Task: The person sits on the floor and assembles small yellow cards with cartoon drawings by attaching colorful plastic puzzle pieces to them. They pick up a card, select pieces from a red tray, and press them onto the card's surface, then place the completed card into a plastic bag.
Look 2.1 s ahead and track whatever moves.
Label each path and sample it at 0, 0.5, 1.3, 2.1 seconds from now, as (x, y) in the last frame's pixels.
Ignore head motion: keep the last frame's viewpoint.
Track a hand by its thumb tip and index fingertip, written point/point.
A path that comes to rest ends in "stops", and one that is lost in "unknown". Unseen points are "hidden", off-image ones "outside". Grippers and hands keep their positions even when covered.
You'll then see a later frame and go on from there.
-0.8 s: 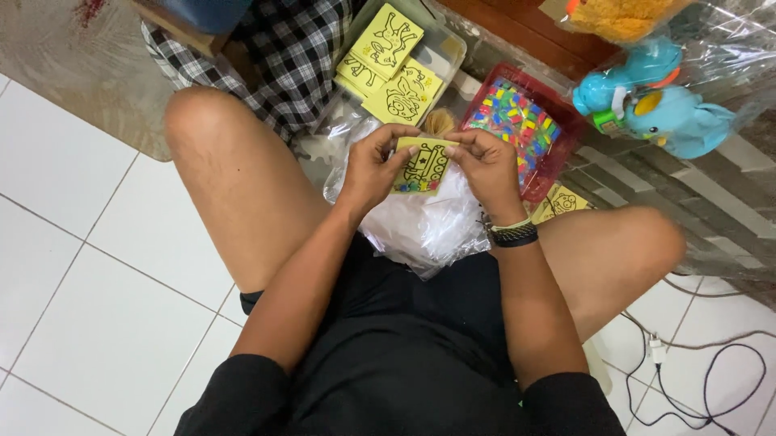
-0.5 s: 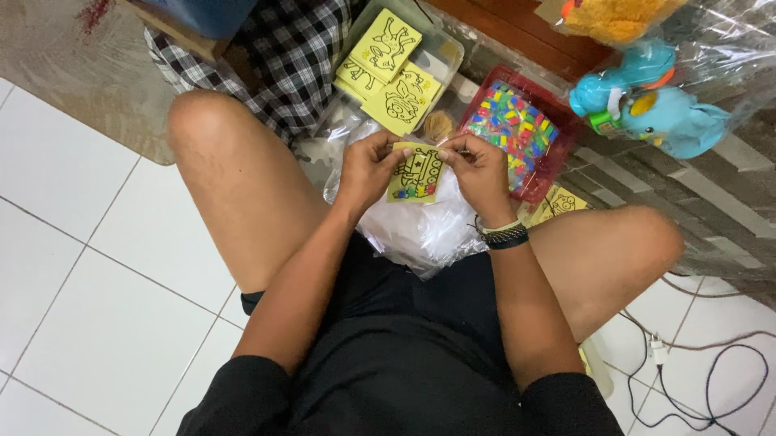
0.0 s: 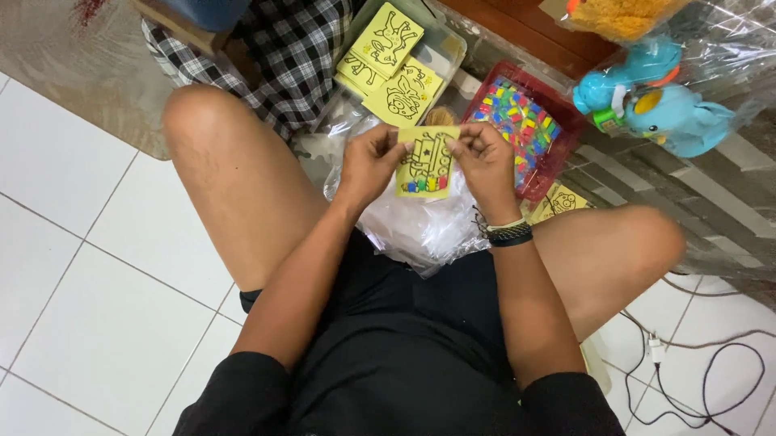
yellow tank card in clear sleeve with colorful pieces: (424, 162) (434, 152) hidden (540, 394)
left hand: (409, 150)/(406, 145) (414, 145)/(404, 144) (425, 125)/(413, 151) (415, 128)/(405, 151)

